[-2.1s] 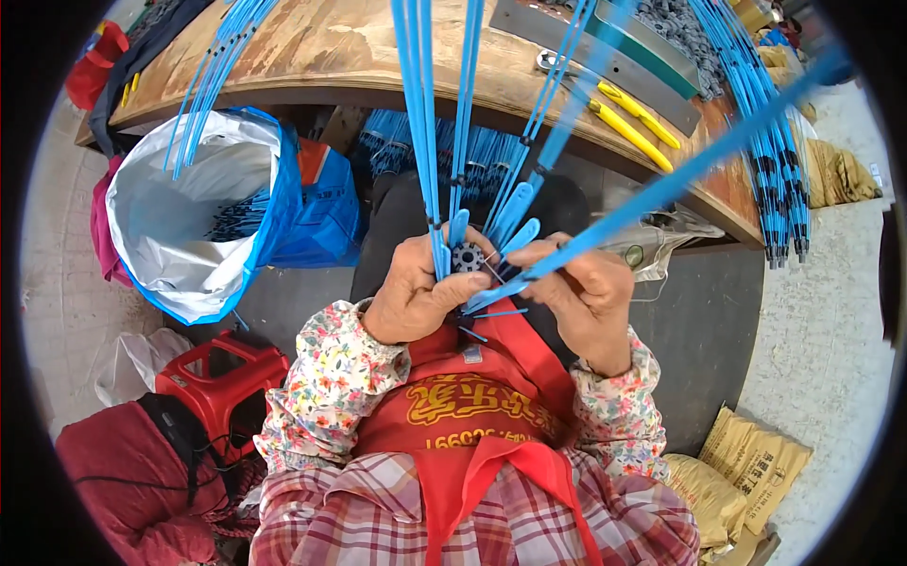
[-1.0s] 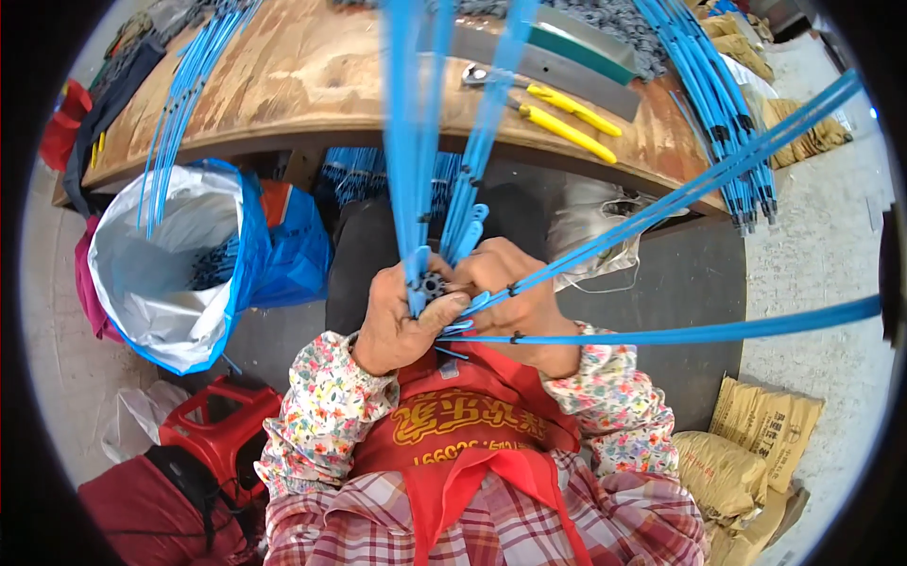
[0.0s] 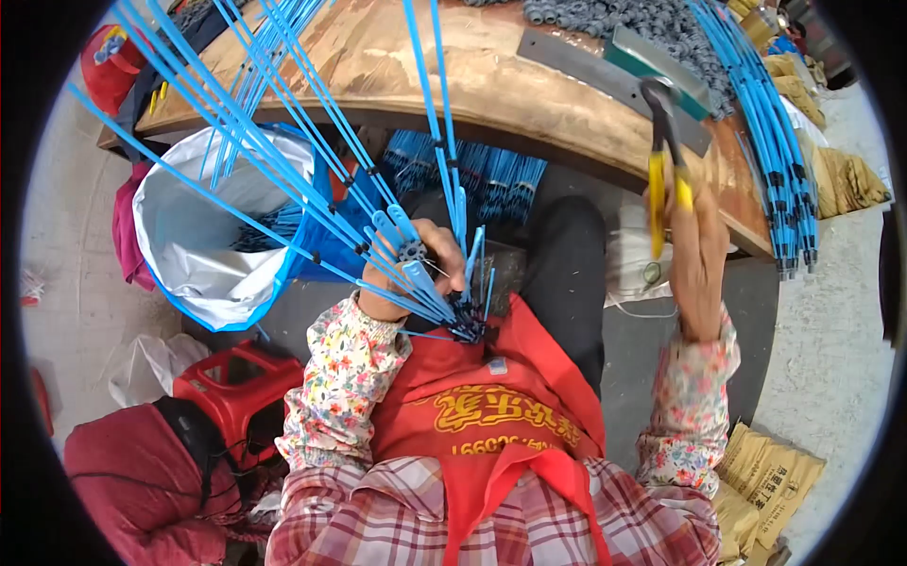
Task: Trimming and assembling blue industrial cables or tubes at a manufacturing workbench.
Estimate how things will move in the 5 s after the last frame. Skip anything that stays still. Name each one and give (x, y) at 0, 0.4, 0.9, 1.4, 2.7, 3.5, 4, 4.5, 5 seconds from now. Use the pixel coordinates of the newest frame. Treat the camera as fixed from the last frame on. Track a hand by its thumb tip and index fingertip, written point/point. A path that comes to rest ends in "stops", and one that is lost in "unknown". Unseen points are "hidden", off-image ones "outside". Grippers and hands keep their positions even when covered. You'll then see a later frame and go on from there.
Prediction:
yellow-handled cutting pliers: (666, 163) (510, 357) (516, 368) (532, 355) (562, 325) (549, 323) (531, 357) (530, 329) (500, 339)
blue umbrella frame with gray hub: (404, 255) (441, 270) (458, 276) (455, 270) (483, 272) (462, 267) (464, 271) (454, 267) (446, 259)
left hand: (430, 273)/(451, 259) (439, 319)/(491, 288) (463, 320)/(503, 291) (474, 306)/(498, 272) (509, 318)/(523, 281) (474, 306)/(500, 275) (474, 312)/(502, 285) (464, 302)/(495, 271) (450, 290)/(482, 270)
right hand: (647, 207)/(661, 203) (540, 387)/(491, 369) (555, 380)/(493, 398) (561, 370)/(543, 380) (559, 381)/(576, 333) (554, 364)/(578, 325) (548, 416)/(545, 386) (537, 362)/(566, 315) (503, 396)/(516, 361)

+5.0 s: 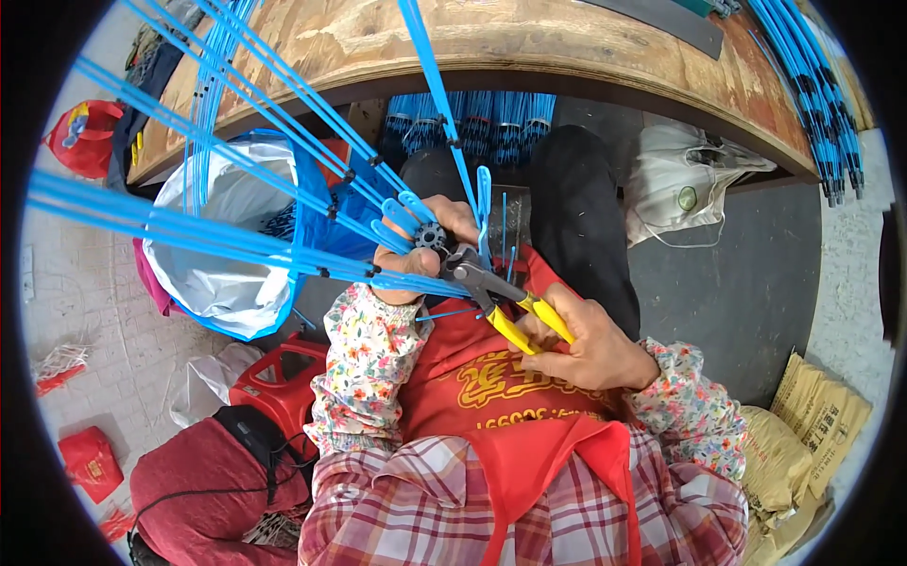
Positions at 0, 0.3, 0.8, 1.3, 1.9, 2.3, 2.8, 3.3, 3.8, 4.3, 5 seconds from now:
yellow-handled cutting pliers: (510, 306) (509, 319) (506, 320) (553, 323) (547, 250) (595, 35) (612, 33) stops
blue umbrella frame with gray hub: (424, 232) (425, 243) (427, 237) (447, 258) (377, 158) (340, 159) (470, 50) (791, 24) (783, 24) hidden hidden
left hand: (429, 269)/(473, 233) (434, 281)/(473, 239) (435, 268)/(473, 232) (468, 305)/(484, 266) (459, 210)/(452, 194) (387, 185)/(401, 180) (293, 122)/(374, 40) (434, 132)/(467, 111) (436, 150)/(459, 138) (471, 158)/(485, 149) (186, 141)/(193, 151)
right hand: (526, 366)/(535, 326) (532, 343)/(531, 358) (530, 341)/(526, 367) (570, 356)/(576, 360) (566, 297)/(575, 278) (619, 94)/(631, 45) (573, 261)/(620, 136) (762, 58)/(801, 47) (786, 71)/(816, 73) (844, 146)/(856, 145) (728, 51)/(741, 44)

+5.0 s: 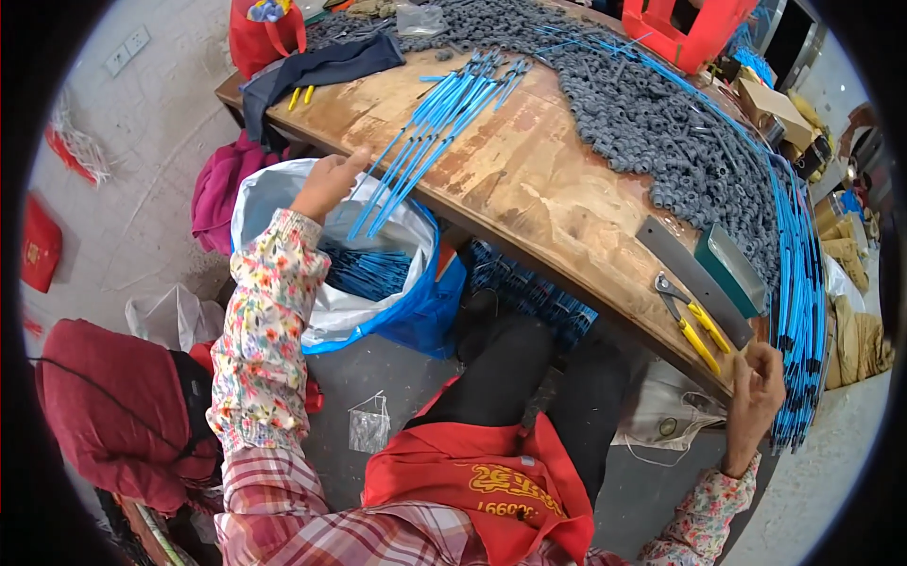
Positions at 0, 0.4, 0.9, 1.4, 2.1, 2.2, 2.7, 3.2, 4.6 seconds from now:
bundle of blue umbrella ribs: (442, 120) (444, 129) (526, 159) (541, 175) (701, 208) (721, 255) (609, 386) (604, 388) (591, 383)
left hand: (368, 156)/(354, 162) (409, 181)/(426, 202) (492, 304)/(505, 317) (498, 332)/(516, 343) (421, 260)/(440, 266) (402, 251)/(412, 243) (519, 361)/(527, 338) (575, 311)/(577, 304) (574, 291)/(560, 280)
right hand: (745, 356)/(755, 353) (639, 322)/(650, 312) (574, 186)/(570, 194) (549, 133)/(541, 144) (677, 229)/(674, 234) (683, 327)/(682, 321) (588, 415)/(592, 408) (598, 406)/(599, 406) (598, 408)/(595, 413)

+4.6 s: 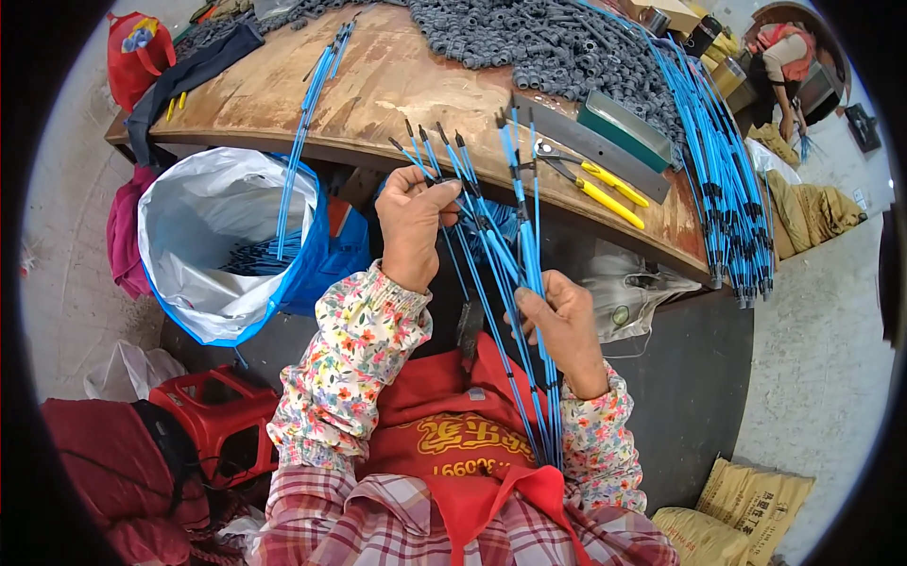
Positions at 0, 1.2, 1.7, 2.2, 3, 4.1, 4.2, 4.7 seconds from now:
bundle of blue umbrella ribs: (505, 272) (511, 286) (457, 252) (469, 237) (441, 244) (405, 201) (408, 199) (411, 172)
left hand: (451, 180)/(434, 174) (433, 179)/(431, 175) (423, 168)/(419, 166) (432, 150)/(436, 148) (419, 174)/(412, 158) (316, 77)/(342, 61) (325, 71)/(349, 54) (391, 82)/(375, 61)
right hand: (521, 294)/(521, 301) (555, 260)/(560, 267) (444, 234)/(461, 232) (461, 203)/(466, 199) (437, 215)/(444, 210) (642, 218)/(625, 225) (615, 220)/(602, 226) (489, 234)/(504, 226)

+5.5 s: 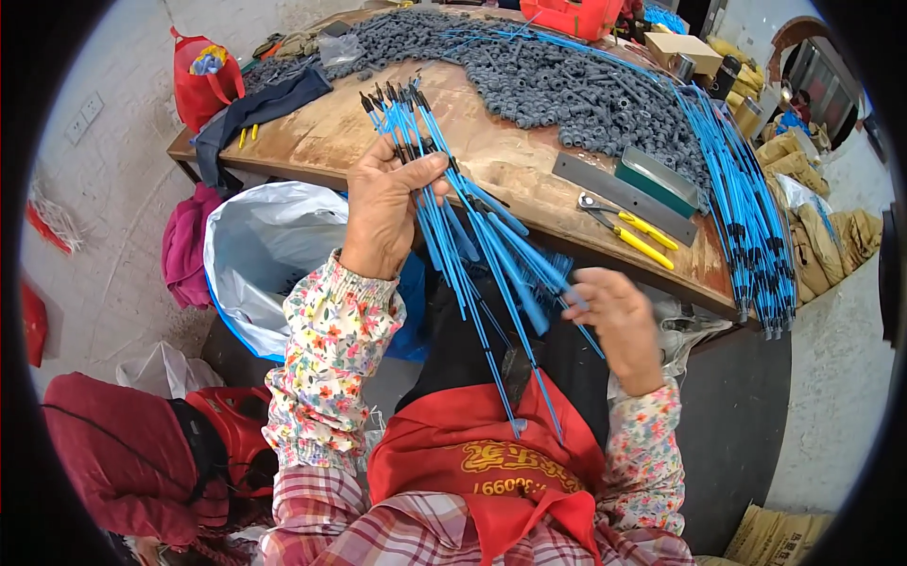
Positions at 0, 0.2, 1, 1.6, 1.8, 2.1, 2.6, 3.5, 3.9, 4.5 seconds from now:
bundle of blue umbrella ribs: (468, 233) (470, 236) (464, 229) (461, 231) (389, 189) (419, 185) (454, 209) (389, 242) (325, 265) (318, 278)
pair of blue umbrella ribs: (392, 147) (392, 147) (392, 147) (392, 147) (392, 147) (392, 147) (392, 147) (392, 147) (392, 147) (368, 158)
left hand: (441, 155)/(428, 139) (445, 154)/(433, 137) (440, 163)/(431, 142) (440, 159)/(437, 143) (337, 144)/(359, 139) (383, 113)/(397, 102) unknown
right hand: (604, 297)/(586, 276) (611, 239)/(608, 220) (471, 188)/(478, 196) (477, 204)/(489, 196) (414, 201)/(425, 196) (463, 166)/(483, 153) (409, 186)/(426, 179) (445, 181)/(454, 192) (392, 172)/(402, 195) (344, 190)/(346, 204)

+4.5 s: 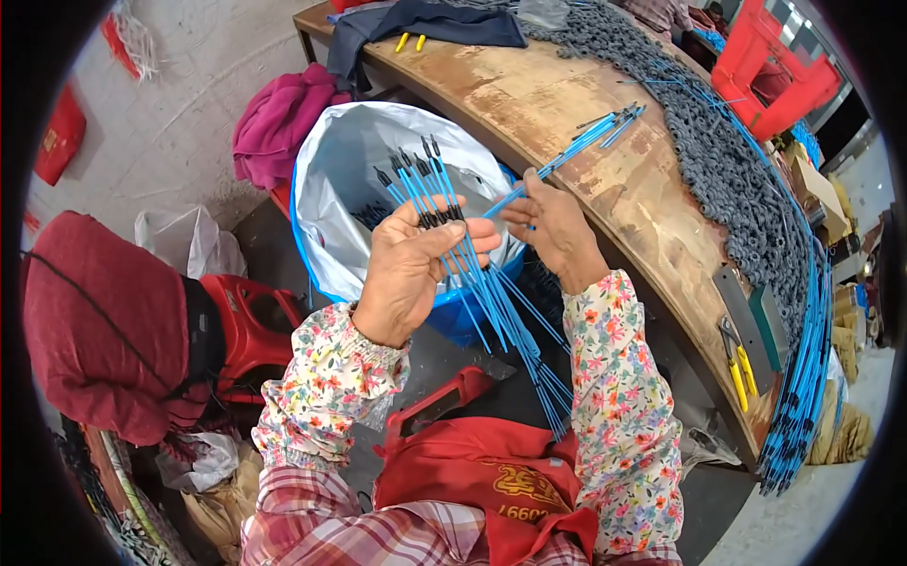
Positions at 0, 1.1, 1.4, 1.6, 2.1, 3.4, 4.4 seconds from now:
bundle of blue umbrella ribs: (479, 276) (501, 310) (521, 300) (547, 273) (541, 275) (600, 282) (666, 311)
pair of blue umbrella ribs: (564, 156) (648, 239) (659, 230) (639, 245) (661, 300) (692, 300) (634, 286)
left hand: (455, 221)/(459, 201) (455, 239)/(463, 226) (488, 211)/(492, 198) (529, 164)/(529, 150) (532, 148)/(535, 143) (637, 193)/(622, 140) (696, 235)/(698, 212)
right hand: (527, 176)/(515, 187) (656, 301)/(643, 303) (653, 376)/(649, 369) (640, 423)/(634, 416) (651, 462)/(634, 471) (637, 466)/(632, 461) (608, 446)/(612, 442)

